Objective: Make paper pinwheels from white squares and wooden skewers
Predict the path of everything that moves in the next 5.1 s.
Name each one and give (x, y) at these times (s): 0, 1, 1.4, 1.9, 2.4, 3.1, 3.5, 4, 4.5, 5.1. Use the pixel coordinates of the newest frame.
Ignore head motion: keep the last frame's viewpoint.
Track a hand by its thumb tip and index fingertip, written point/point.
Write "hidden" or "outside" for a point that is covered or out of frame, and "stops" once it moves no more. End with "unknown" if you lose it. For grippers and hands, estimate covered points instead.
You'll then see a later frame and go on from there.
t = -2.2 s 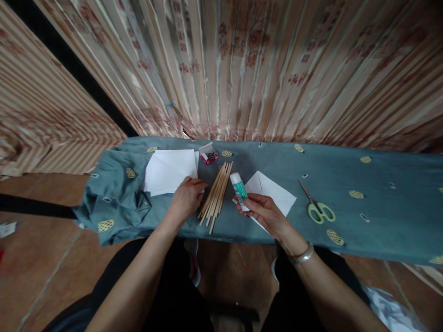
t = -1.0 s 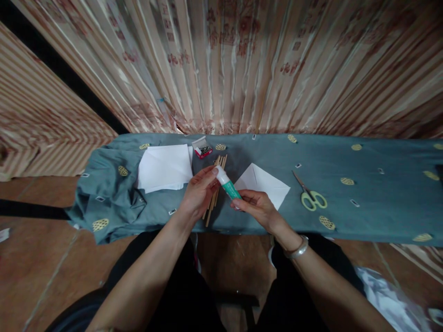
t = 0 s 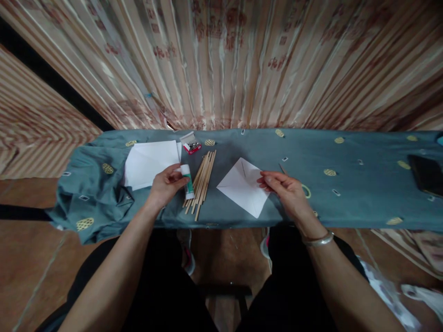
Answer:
left hand: (192, 179)/(183, 166) (241, 204)/(246, 201) (243, 206)/(246, 206) (242, 199)/(244, 198) stops
right hand: (265, 176)/(260, 174) (261, 200)/(251, 192) (262, 200)/(251, 193) (253, 194)/(252, 195) (249, 193)/(250, 192) (250, 192)/(249, 192) (251, 192)/(245, 186) (252, 191)/(241, 181) (249, 194)/(240, 181) (263, 173)/(259, 163)

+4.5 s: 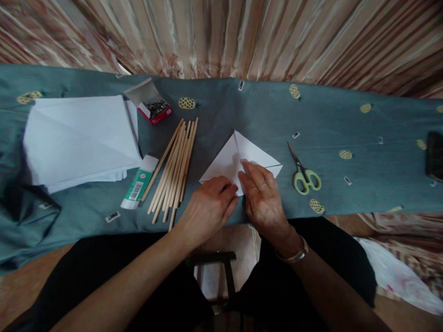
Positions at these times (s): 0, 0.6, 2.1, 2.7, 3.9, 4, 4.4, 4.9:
white paper pinwheel sheet: (240, 170) (242, 173) (246, 179) (244, 176) (241, 173) stops
left hand: (235, 198)/(236, 194) (233, 198)/(235, 194) (240, 212)/(239, 206) (240, 207)/(237, 206) (237, 205)/(238, 201) stops
right hand: (245, 189)/(233, 172) (268, 161)/(263, 143) (263, 199)/(255, 195) (255, 196)/(253, 196) (244, 186)/(244, 184) (244, 187)/(244, 184) (245, 187)/(243, 185) (245, 187)/(239, 184)

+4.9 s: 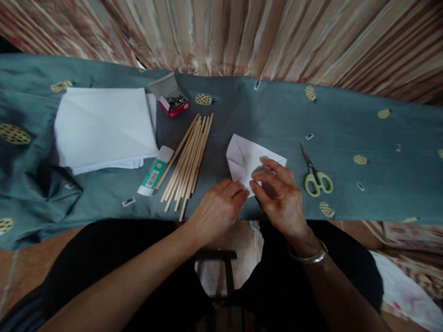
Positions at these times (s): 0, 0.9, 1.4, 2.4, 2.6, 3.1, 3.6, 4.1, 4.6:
left hand: (246, 200)/(247, 198) (246, 201)/(246, 196) (242, 198)/(243, 194) (247, 209)/(248, 207) (245, 209)/(245, 208) (240, 213)/(239, 213) (239, 214)/(239, 210) (241, 211)/(247, 204) (242, 214)/(246, 206)
right hand: (255, 184)/(250, 180) (251, 189)/(241, 173) (277, 159)/(271, 141) (286, 197)/(268, 186) (275, 205)/(265, 195) (269, 210)/(266, 207) (254, 190)/(252, 191) (251, 187)/(250, 189) (250, 188)/(251, 189)

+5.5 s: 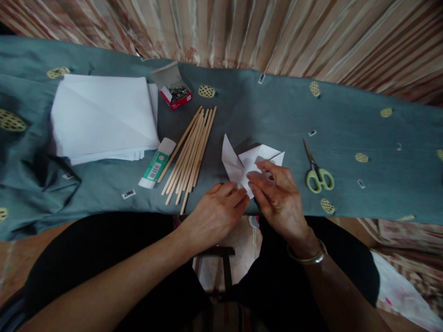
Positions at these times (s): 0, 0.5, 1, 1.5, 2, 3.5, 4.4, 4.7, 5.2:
white paper pinwheel sheet: (249, 169) (250, 168) (249, 166) (249, 167) (249, 167) (257, 177) (252, 170) stops
left hand: (246, 209)/(247, 201) (242, 207)/(245, 201) (243, 208)/(243, 204) (243, 208)/(243, 204) (243, 205)/(242, 205) (253, 210)/(251, 203) (254, 201)/(259, 191) (251, 202)/(254, 198) (249, 198)/(253, 194)
right hand: (254, 184)/(245, 178) (253, 189)/(243, 175) (254, 190)/(245, 173) (253, 187)/(242, 174) (265, 181)/(252, 168) (296, 194)/(288, 184) (264, 186)/(260, 186) (257, 183)/(255, 184) (261, 179)/(259, 175)

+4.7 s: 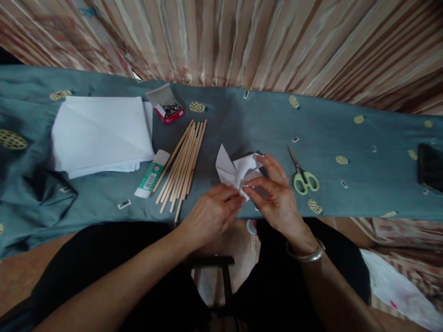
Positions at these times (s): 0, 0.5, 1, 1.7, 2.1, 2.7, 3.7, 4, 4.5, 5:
white paper pinwheel sheet: (240, 176) (240, 175) (241, 176) (241, 176) (240, 176) (240, 175) (238, 177) (238, 175) (238, 181) (231, 185)
left hand: (242, 207)/(245, 203) (240, 203)/(244, 199) (240, 206)/(245, 202) (240, 207)/(244, 203) (240, 206)/(244, 203) (239, 206)/(244, 204) (209, 172)/(215, 168) (207, 180)/(210, 171) (221, 177)/(230, 178) (237, 192)/(237, 184)
right hand: (246, 188)/(245, 189) (250, 184)/(248, 181) (250, 190)/(243, 186) (249, 191)/(242, 189) (247, 191)/(240, 184) (249, 190)/(237, 181) (249, 198)/(237, 182) (248, 191)/(236, 182) (255, 193)/(241, 183) (242, 207)/(230, 188)

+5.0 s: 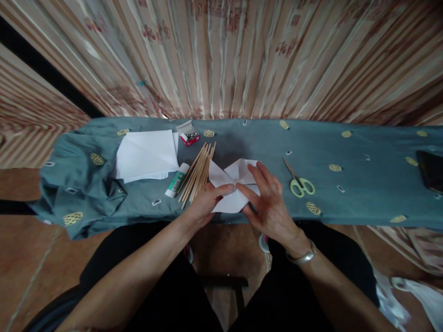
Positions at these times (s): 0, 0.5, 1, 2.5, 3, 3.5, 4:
white paper pinwheel sheet: (234, 184) (232, 182) (232, 182) (243, 166) (248, 165) (247, 165) (158, 120)
left hand: (238, 186)/(239, 183) (239, 186)/(232, 172) (238, 185)/(231, 170) (248, 172)/(242, 164) (251, 172)/(245, 163) (250, 172)/(243, 163) (170, 129)/(160, 120)
right hand: (245, 202)/(234, 186) (237, 219)/(234, 184) (235, 221)/(234, 185) (248, 175)/(262, 152) (253, 173)/(265, 152) (250, 174)/(264, 153) (256, 180)/(258, 179)

